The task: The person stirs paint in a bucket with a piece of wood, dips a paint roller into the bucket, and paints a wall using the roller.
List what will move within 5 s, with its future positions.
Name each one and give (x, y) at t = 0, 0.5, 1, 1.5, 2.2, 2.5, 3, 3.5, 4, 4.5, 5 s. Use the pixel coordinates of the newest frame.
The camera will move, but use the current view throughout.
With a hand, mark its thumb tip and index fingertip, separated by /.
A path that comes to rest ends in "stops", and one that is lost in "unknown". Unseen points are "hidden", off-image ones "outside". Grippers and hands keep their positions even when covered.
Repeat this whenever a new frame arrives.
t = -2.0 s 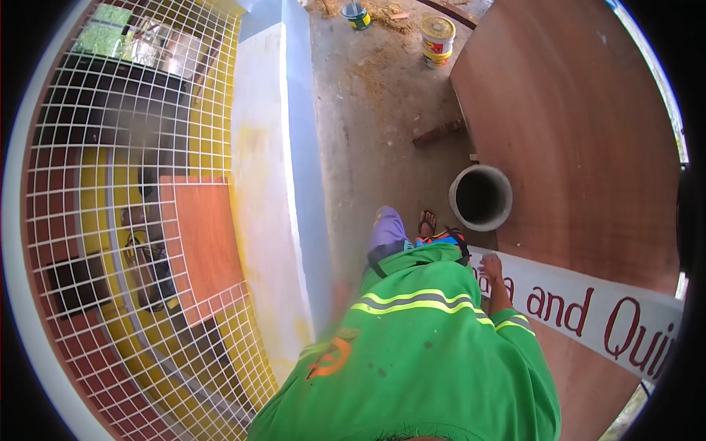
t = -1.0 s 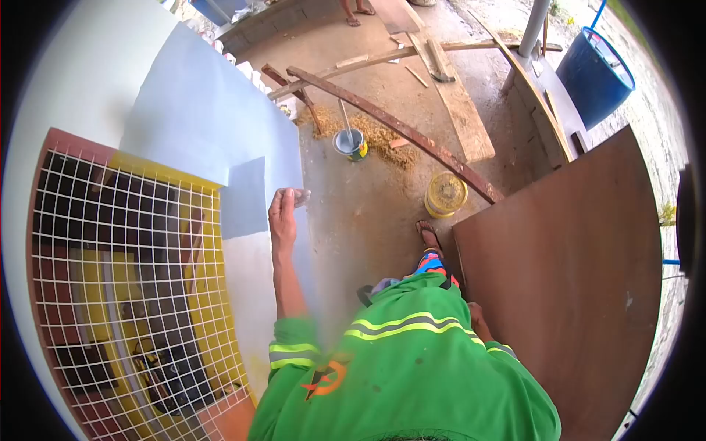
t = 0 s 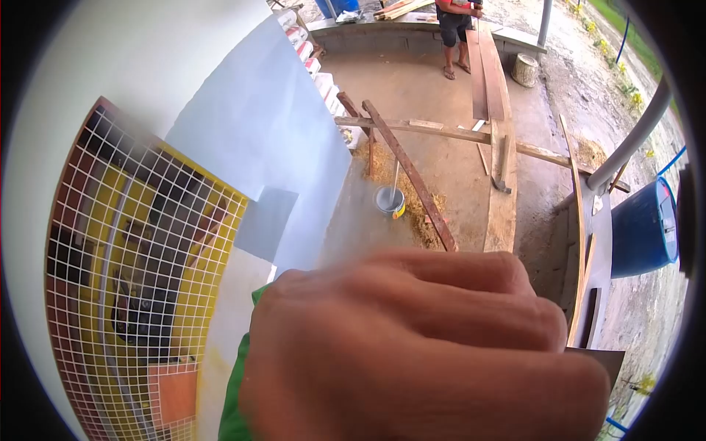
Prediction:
left hand: (466, 438)/outside outside (288, 261)/(294, 249) (325, 358)/(331, 357) (337, 390)/(342, 392) (379, 402)/(385, 402) (349, 388)/(356, 388) (352, 397)/(359, 397) (318, 299)/(322, 303) (351, 219)/(351, 221) (375, 190)/(371, 190)
right hand: (466, 342)/(465, 341) (474, 326)/(472, 325) (467, 333)/(465, 331) (469, 324)/(468, 322) (453, 287)/(452, 288) (443, 277)/(440, 274) (437, 283)/(436, 283) (439, 290)/(438, 289) (453, 306)/(455, 307) (407, 248)/(407, 252) (394, 185)/(400, 186)

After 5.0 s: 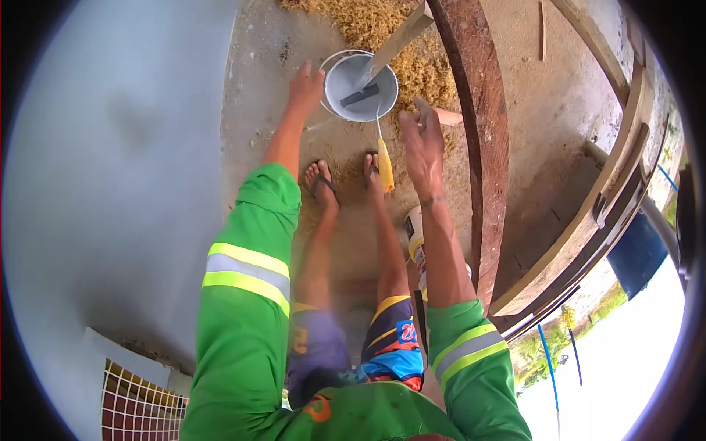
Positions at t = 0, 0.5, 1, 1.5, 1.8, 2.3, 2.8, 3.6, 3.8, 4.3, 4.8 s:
small paint bucket with blue-grey paint: (361, 87) (350, 99) (366, 89) (351, 103) (326, 185) (303, 351) (319, 398) (320, 430) (316, 428) (299, 424) (285, 422)
wooden stirring stick: (393, 46) (329, 42) (384, 52) (391, 65) (360, 116) (256, 329) (278, 397) (317, 435) (312, 432) (292, 425) (279, 424)
paint roller with yellow handle: (381, 132) (381, 132) (388, 129) (391, 142) (382, 211) (335, 405) (318, 424) (305, 436) (303, 432) (291, 426) (278, 423)
left hand: (322, 70)/(309, 61) (342, 77)/(328, 59) (367, 63)/(345, 49) (351, 109)/(349, 120) (325, 196)/(326, 204) (305, 379)/(309, 371) (319, 410)/(317, 404) (322, 438)/(323, 435) (317, 435)/(317, 432) (300, 429)/(300, 426) (286, 425)/(285, 423)
right hand: (403, 115)/(414, 103) (328, 58)/(338, 39) (386, 155)/(397, 152) (394, 173)/(408, 166) (399, 258)/(410, 231) (380, 420)/(374, 408) (328, 437)/(321, 428) (299, 437)/(298, 434) (297, 433)/(296, 430) (286, 428)/(285, 426) (277, 424)/(275, 423)

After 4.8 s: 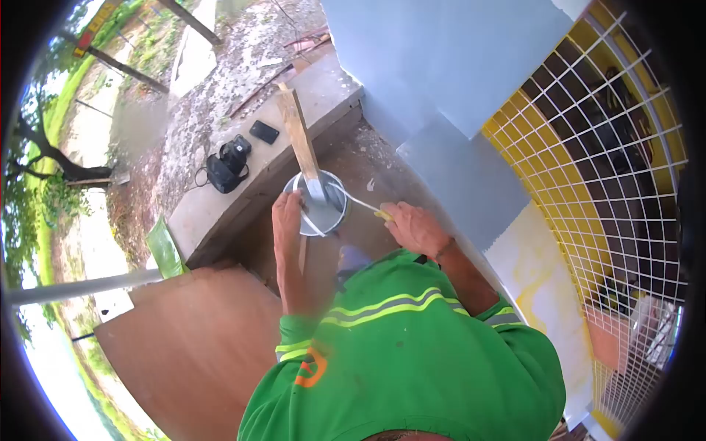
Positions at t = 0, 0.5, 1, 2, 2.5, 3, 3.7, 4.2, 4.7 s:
small paint bucket with blue-grey paint: (317, 203) (285, 116) (294, 101) (286, 101) stops
wooden stirring stick: (301, 143) (297, 72) (303, 65) (304, 72) (295, 62) (252, 63) (249, 73) stops
paint roller with yellow handle: (356, 201) (305, 117) (307, 94) (296, 94) (297, 93) (290, 93) (279, 87) (281, 89) (285, 95)
left hand: (296, 192)/(304, 193) (277, 99)/(282, 105) (281, 92)/(287, 95) (271, 85)/(271, 90) (311, 40)/(315, 30) (248, 48)/(246, 44) (242, 66)/(239, 61) (243, 65)/(239, 60) (218, 69)/(222, 70)
right hand: (388, 225)/(389, 210) (317, 135)/(323, 131) (309, 107)/(317, 106) (294, 110)/(300, 109) (296, 112)/(300, 109) (289, 114)/(294, 107) (283, 95)/(289, 97) (283, 94)/(290, 96) (289, 100)/(296, 100)

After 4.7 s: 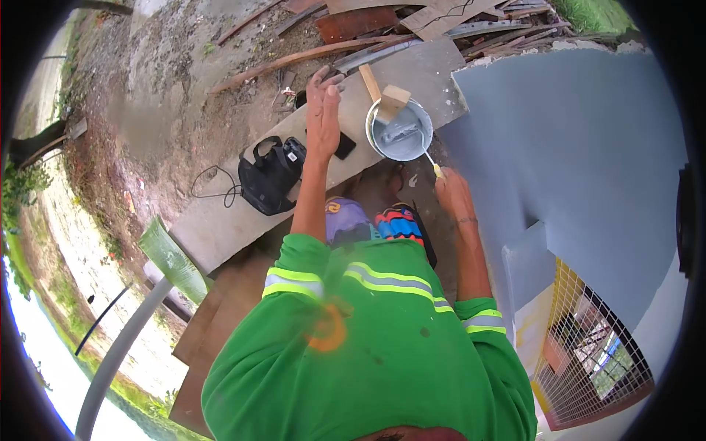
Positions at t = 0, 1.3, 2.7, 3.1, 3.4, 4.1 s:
black smartphone: (344, 146) (297, 212) (251, 217) stops
left hand: (337, 87)/(328, 72) (316, 215)/(276, 218) (288, 248)/(282, 244) (299, 261)/(295, 257) (316, 267)/(312, 262) (310, 268)/(308, 262)
right hand: (439, 178)/(442, 172) (447, 187)/(448, 171) (445, 171)/(444, 163) (444, 161)/(443, 153) (455, 164)/(450, 157) (453, 162)/(450, 156)

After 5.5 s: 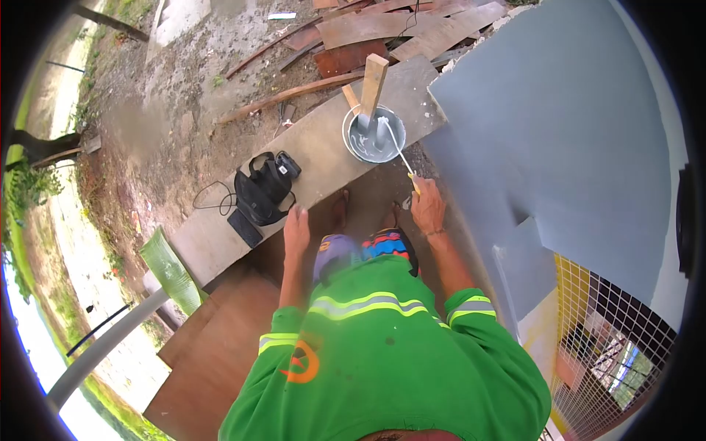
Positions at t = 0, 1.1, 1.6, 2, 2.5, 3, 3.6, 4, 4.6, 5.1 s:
wooden stirring stick: (372, 90) (340, 117) stops
paint roller with yellow handle: (398, 151) (404, 157) (402, 164) (408, 164) (395, 164) (396, 163) (399, 161) (405, 165) (402, 172) (448, 207)
left hand: (304, 210)/(299, 204) (332, 102)/(314, 87) (306, 111)/(291, 92) (282, 170)/(273, 159) (282, 190)/(278, 182) (285, 197)/(281, 189) (279, 212)/(276, 206) (276, 215)/(272, 208) (267, 223)/(266, 217) (313, 190)/(308, 199)
right hand: (417, 192)/(415, 177) (412, 203)/(415, 189) (410, 201)/(412, 187) (415, 206)/(422, 189) (406, 208)/(413, 195) (403, 206)/(411, 192) (407, 206)/(416, 192) (409, 211)/(418, 198) (403, 214)/(398, 207) (441, 252)/(429, 240)

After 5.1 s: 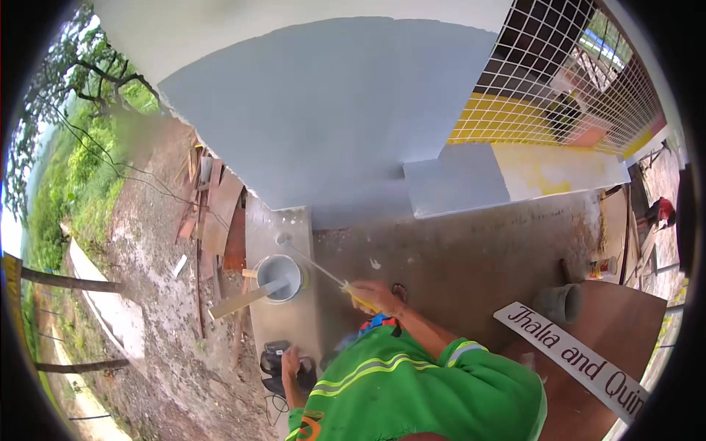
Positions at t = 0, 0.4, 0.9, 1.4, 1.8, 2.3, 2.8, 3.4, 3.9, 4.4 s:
paint roller with yellow handle: (322, 269) (461, 167) (475, 133) (453, 128) (435, 179) (435, 181) (477, 110) (449, 181) (455, 172) (492, 107)
left hand: (294, 344)/(300, 351) (314, 200)/(307, 180) (311, 106)/(298, 64) (305, 106)/(299, 64) (305, 103)/(300, 64) (300, 105)/(298, 64) (298, 106)/(298, 64) (301, 103)/(300, 63) (302, 102)/(302, 61) (299, 107)/(296, 63)
right hand: (355, 290)/(345, 293) (461, 222)/(462, 203) (469, 183)/(471, 170) (448, 173)/(456, 160) (433, 216)/(440, 205) (433, 217)/(440, 207) (470, 162)/(475, 153) (449, 214)/(454, 205) (456, 210)/(460, 202) (490, 156)/(495, 145)

